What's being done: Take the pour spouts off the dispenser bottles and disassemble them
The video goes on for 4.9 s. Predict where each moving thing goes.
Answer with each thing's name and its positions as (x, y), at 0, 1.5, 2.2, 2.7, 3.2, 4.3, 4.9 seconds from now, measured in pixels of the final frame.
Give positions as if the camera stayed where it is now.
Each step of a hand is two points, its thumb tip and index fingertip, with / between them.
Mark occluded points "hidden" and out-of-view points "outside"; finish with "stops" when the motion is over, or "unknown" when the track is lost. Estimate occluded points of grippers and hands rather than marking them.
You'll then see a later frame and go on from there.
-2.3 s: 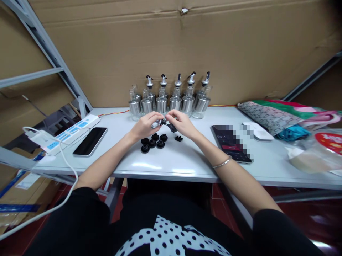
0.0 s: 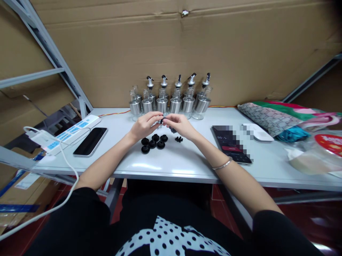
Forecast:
left hand: (160, 124)/(163, 119) (162, 127)/(162, 119) (160, 125)/(163, 122) (162, 127)/(164, 120) (161, 125)/(163, 115) (156, 127)/(155, 118) (157, 127)/(161, 125)
right hand: (162, 120)/(163, 124) (164, 123)/(164, 118) (162, 123)/(168, 121) (166, 125)/(166, 124) (168, 122)/(163, 122) (168, 123)/(164, 120) (166, 129)/(164, 126)

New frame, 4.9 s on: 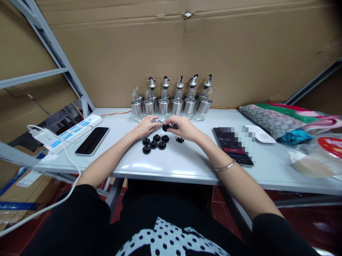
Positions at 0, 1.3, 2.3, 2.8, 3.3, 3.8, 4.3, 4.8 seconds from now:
black spout stopper: (166, 127) (164, 139) stops
left hand: (158, 128)/(162, 125) (158, 127)/(161, 120) (159, 128)/(163, 122) (159, 128)/(163, 123) (153, 119)/(153, 114) (149, 116)/(148, 110) (145, 80)/(146, 77) (150, 79)/(149, 82)
right hand: (168, 129)/(165, 127) (169, 137)/(164, 136) (167, 129)/(163, 130) (168, 127)/(164, 128) (170, 122)/(171, 113) (177, 120)/(179, 111) (179, 115)/(179, 109) (178, 115)/(177, 111)

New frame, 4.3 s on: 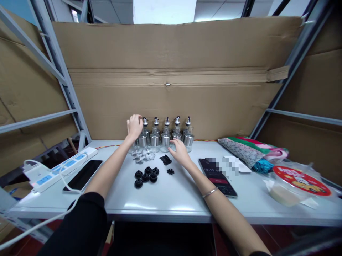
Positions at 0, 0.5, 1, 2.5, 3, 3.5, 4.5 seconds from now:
glass and steel dispenser bottle: (146, 134) (146, 133) (147, 116) (152, 156) (174, 132) (180, 136) (178, 135)
silver and black pour spout: (145, 122) (145, 122) (147, 101) (136, 155) (172, 110) (185, 114) (183, 115)
left hand: (140, 120)/(141, 117) (145, 119)/(144, 120) (144, 96)/(145, 98) (144, 106)/(146, 105) (137, 105)/(136, 104) (188, 199)/(200, 219) (131, 229)/(137, 229)
right hand: (169, 148)/(169, 142) (168, 148)/(167, 144) (169, 142)/(167, 137) (152, 162)/(153, 154) (175, 135)/(173, 137) (172, 139)/(171, 139) (171, 142)/(172, 138)

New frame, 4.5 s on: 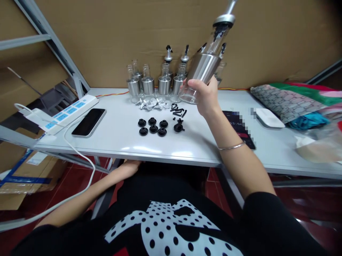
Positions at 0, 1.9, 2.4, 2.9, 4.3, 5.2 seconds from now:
glass and steel dispenser bottle: (201, 71) (206, 69) (202, 72) (202, 72) (175, 94) (179, 91)
silver and black pour spout: (225, 18) (224, 35) (228, 18) (229, 17) (151, 83) (149, 92)
left hand: (140, 164)/(145, 164) (162, 168)/(162, 169) (159, 158)/(161, 156) unknown
right hand: (188, 81)/(190, 77) (190, 79)/(199, 76) (188, 80)/(193, 75) (187, 80)/(193, 75) (172, 103)/(173, 87) (180, 92)/(175, 80)

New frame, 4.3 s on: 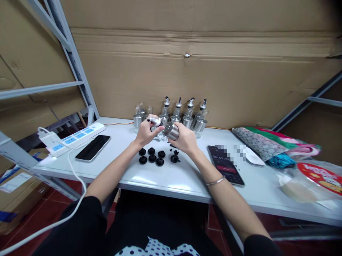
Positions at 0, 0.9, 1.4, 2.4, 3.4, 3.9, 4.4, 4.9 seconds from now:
glass and steel dispenser bottle: (173, 131) (175, 129) (183, 126) (176, 129) (179, 131) (178, 131) (178, 130) (179, 126)
silver and black pour spout: (155, 122) (153, 128) (155, 130) (156, 134) (159, 140) (157, 139) (152, 131) (157, 131)
left hand: (163, 126)/(156, 125) (165, 124)/(153, 133) unknown
right hand: (170, 137)/(171, 125) (176, 129)/(173, 121) (188, 124)/(183, 118) (179, 130)/(176, 120) (179, 128)/(178, 121) (179, 130)/(177, 121) (178, 132)/(177, 122) (178, 131)/(181, 119)

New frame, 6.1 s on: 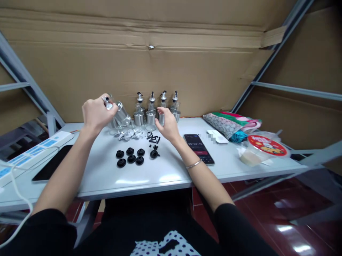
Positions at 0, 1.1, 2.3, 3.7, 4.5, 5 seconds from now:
silver and black pour spout: (109, 105) (116, 106) (123, 106) (143, 139) (141, 134) (139, 135)
left hand: (114, 105)/(112, 104) (120, 106)/(117, 104) (131, 107)/(124, 103) (148, 138)/(142, 141) (145, 134)/(140, 139) (143, 134)/(141, 135)
right hand: (157, 119)/(156, 109) (157, 120)/(154, 114) (156, 120)/(156, 108) (148, 134)/(149, 135) (142, 131)/(141, 132) (140, 131)/(147, 137)

